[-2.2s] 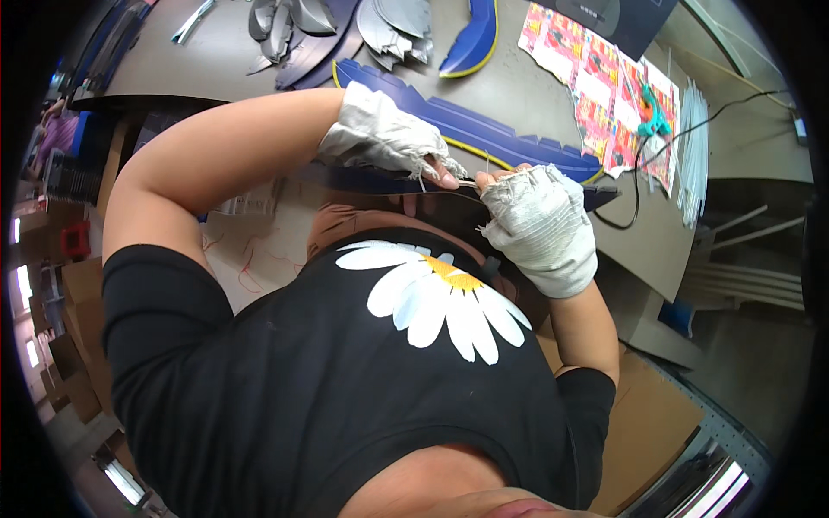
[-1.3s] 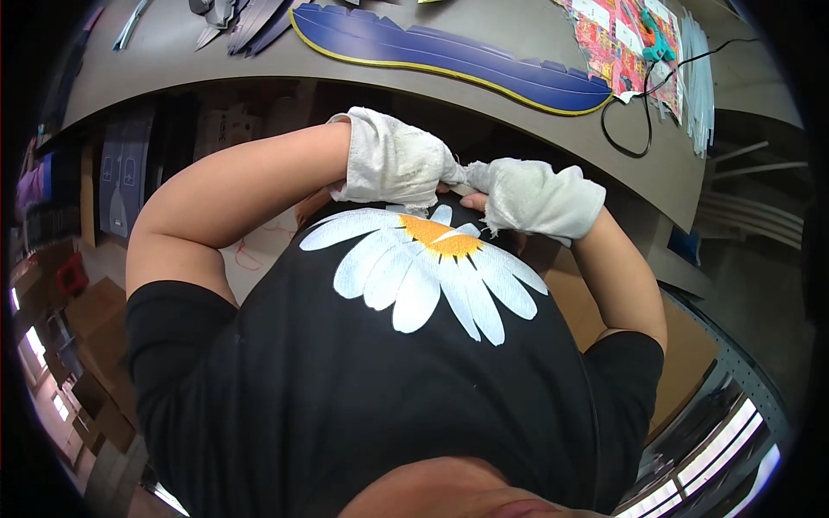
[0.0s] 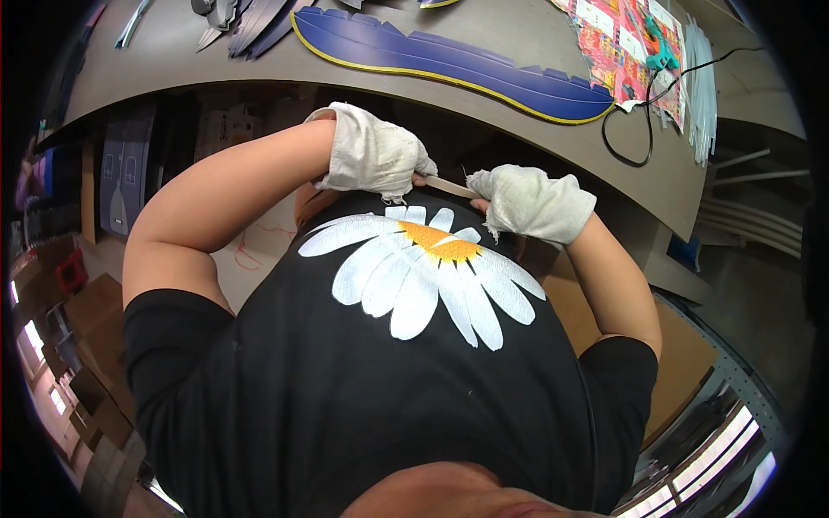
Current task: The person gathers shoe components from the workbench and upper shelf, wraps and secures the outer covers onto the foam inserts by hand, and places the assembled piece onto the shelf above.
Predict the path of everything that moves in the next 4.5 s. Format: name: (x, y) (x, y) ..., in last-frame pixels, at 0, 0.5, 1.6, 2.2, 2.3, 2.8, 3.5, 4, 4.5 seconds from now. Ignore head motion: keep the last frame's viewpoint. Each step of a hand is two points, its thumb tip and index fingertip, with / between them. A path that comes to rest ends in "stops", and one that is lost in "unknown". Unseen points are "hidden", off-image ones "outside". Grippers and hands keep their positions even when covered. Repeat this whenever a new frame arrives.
blue cardboard strip with yellow edge: (449, 188) (442, 179) (441, 176) (426, 173) (425, 175) (437, 181) (456, 180) (422, 191) (411, 201)
left hand: (411, 187)/(414, 184) (379, 190)/(401, 169) (408, 162)/(430, 140) (409, 150)/(410, 124) (409, 153)/(408, 125) (400, 161)/(425, 136) (440, 161)/(461, 141) (426, 176)/(450, 131) (423, 191)/(430, 154)
right hand: (469, 211)/(476, 191) (460, 206)/(466, 170) (447, 183)/(457, 177) (446, 179)/(457, 174) (448, 183)/(456, 178) (451, 179)/(458, 171) (461, 176)/(466, 166) (441, 184)/(451, 170) (426, 221)/(434, 194)

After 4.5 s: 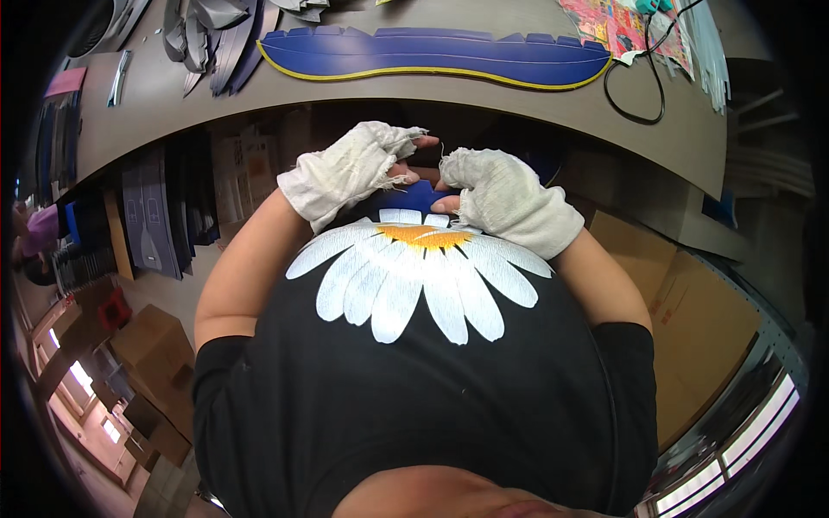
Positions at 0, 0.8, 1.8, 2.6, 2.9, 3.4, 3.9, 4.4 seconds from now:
blue cardboard strip with yellow edge: (417, 197) (435, 196) (423, 177) (415, 178) (409, 187) (446, 162) (411, 172) (414, 174)
left hand: (425, 185)/(430, 146) (418, 199)/(434, 170) (402, 186)/(385, 172) (383, 186)/(399, 152) (395, 202)/(399, 171) (330, 164)/(321, 149) (406, 199)/(427, 100) (345, 212)/(371, 139)
right hand: (435, 215)/(440, 186) (445, 205)/(445, 179) (421, 162)/(438, 161) (416, 193)/(425, 160) (417, 208)/(414, 158) (507, 178)/(505, 141) (432, 177)/(427, 138) (479, 199)/(465, 121)

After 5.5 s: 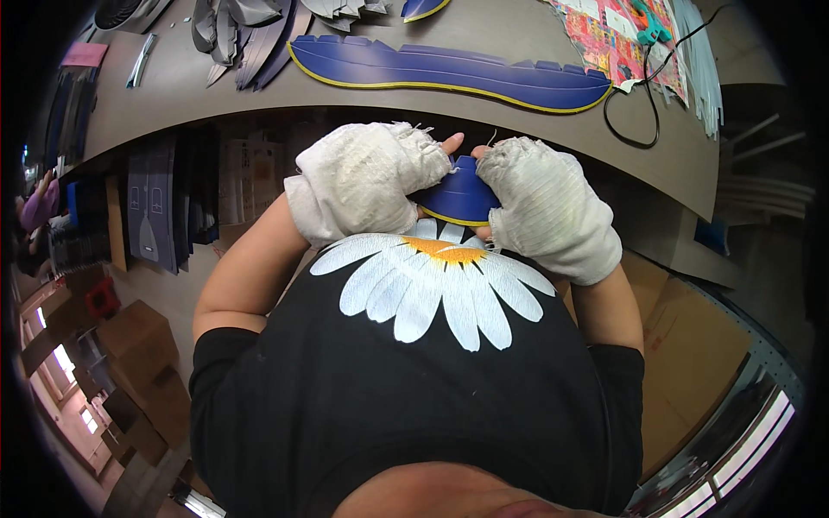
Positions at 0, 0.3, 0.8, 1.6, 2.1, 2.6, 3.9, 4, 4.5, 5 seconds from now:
blue cardboard strip with yellow edge: (457, 194) (449, 194) (437, 197) (458, 215) (456, 228) (451, 202) (456, 225) (458, 221) (449, 218) (444, 217)
left hand: (420, 209)/(465, 140) (411, 204)/(452, 145) (403, 205)/(428, 166) (432, 224)/(441, 184) (428, 235)/(443, 209) (423, 214)/(431, 177) (424, 231)/(439, 195) (424, 227)/(443, 186) (409, 239)/(415, 197) (414, 238)/(420, 206)
right hand: (485, 217)/(477, 160) (478, 216)/(469, 159) (476, 194)/(462, 176) (486, 222)/(472, 164) (453, 214)/(458, 202) (477, 182)/(493, 167) (491, 249)/(502, 233) (496, 244)/(504, 229) (498, 231)/(495, 204) (471, 229)/(478, 205)

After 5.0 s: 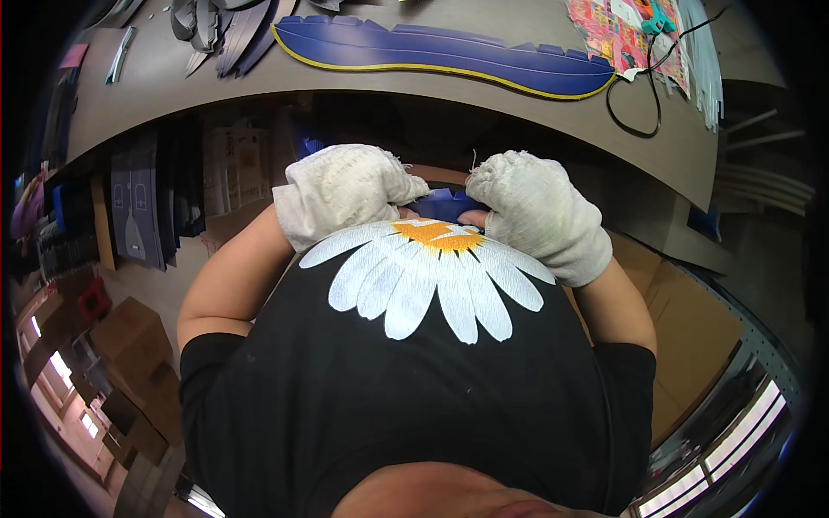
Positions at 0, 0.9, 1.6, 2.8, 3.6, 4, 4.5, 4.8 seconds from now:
blue cardboard strip with yellow edge: (440, 205) (448, 177) (430, 143) (419, 134) (429, 131) (432, 122) (441, 140) (466, 151)
left hand: (410, 226)/(415, 193) (435, 194)/(437, 130) (391, 159)/(417, 114) (378, 160)/(395, 105) (377, 148)/(400, 100) (356, 129)/(397, 60) (395, 157)/(423, 94) (419, 167)/(467, 105)
right hand: (469, 216)/(476, 192) (478, 182)/(467, 150) (475, 132)/(458, 109) (464, 137)/(452, 101) (449, 140)/(455, 110) (497, 138)/(500, 115) (498, 157)/(498, 137) (483, 156)/(483, 141)

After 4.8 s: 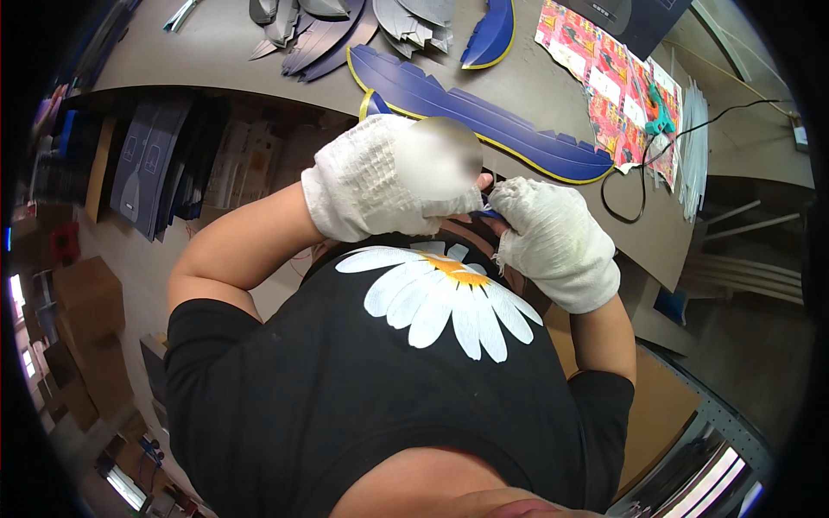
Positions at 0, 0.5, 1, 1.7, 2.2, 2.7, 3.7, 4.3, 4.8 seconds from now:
blue cardboard strip with yellow edge: (484, 210) (503, 184) (548, 192) (474, 21) (468, 29) (485, 19) stops
blue cardboard strip with yellow edge: (484, 119) (484, 119) (484, 119) (484, 119) (484, 119) (498, 132) stops
left hand: (443, 214)/(498, 173) (430, 200)/(516, 152) (492, 268)/(563, 106) (488, 8)/outside (494, 11)/(481, 8) (464, 139)/(500, 103) (436, 129)/(459, 111) (456, 131)/(485, 111) (452, 121)/(491, 100)
right hand: (497, 217)/(500, 205) (512, 201)/(531, 153) (531, 245)/(588, 142) (558, 144)/(601, 103) (569, 150)/(607, 130) (549, 161)/(586, 129) (535, 154)/(556, 133) (527, 144)/(524, 133) (525, 135)/(520, 121)

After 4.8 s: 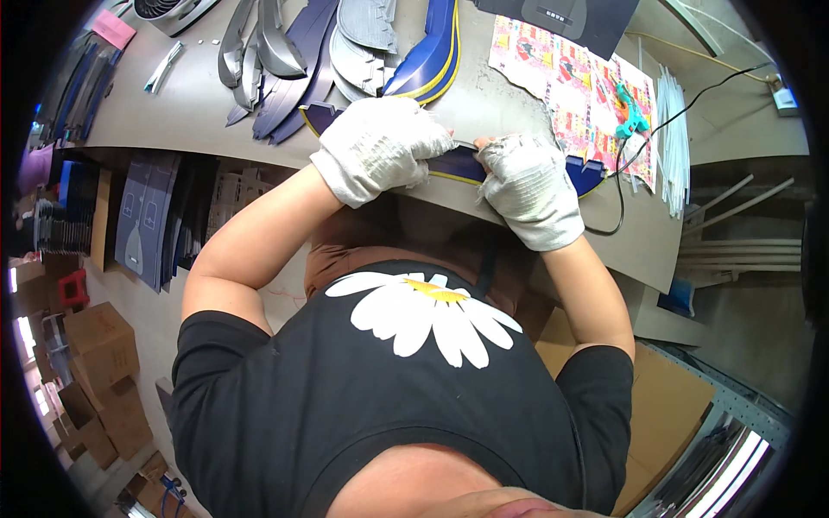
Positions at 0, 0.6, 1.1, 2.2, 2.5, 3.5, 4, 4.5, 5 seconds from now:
blue cardboard strip with yellow edge: (459, 163) (450, 158) (444, 167) (455, 224) (454, 245) (435, 252) (424, 267) (425, 255) (417, 255)
left hand: (416, 164)/(449, 138) (451, 140)/(439, 129) (446, 151)/(424, 147) (457, 211)/(447, 243) (446, 281)/(437, 265) (401, 272)/(416, 247) (389, 287)/(405, 273) (395, 276)/(403, 249) (398, 275)/(407, 257)
right hand: (489, 165)/(482, 152) (488, 164)/(479, 150) (489, 176)/(480, 155) (493, 232)/(480, 212) (492, 262)/(478, 231) (439, 278)/(454, 239) (438, 279)/(440, 264) (428, 275)/(443, 254) (420, 271)/(430, 251)

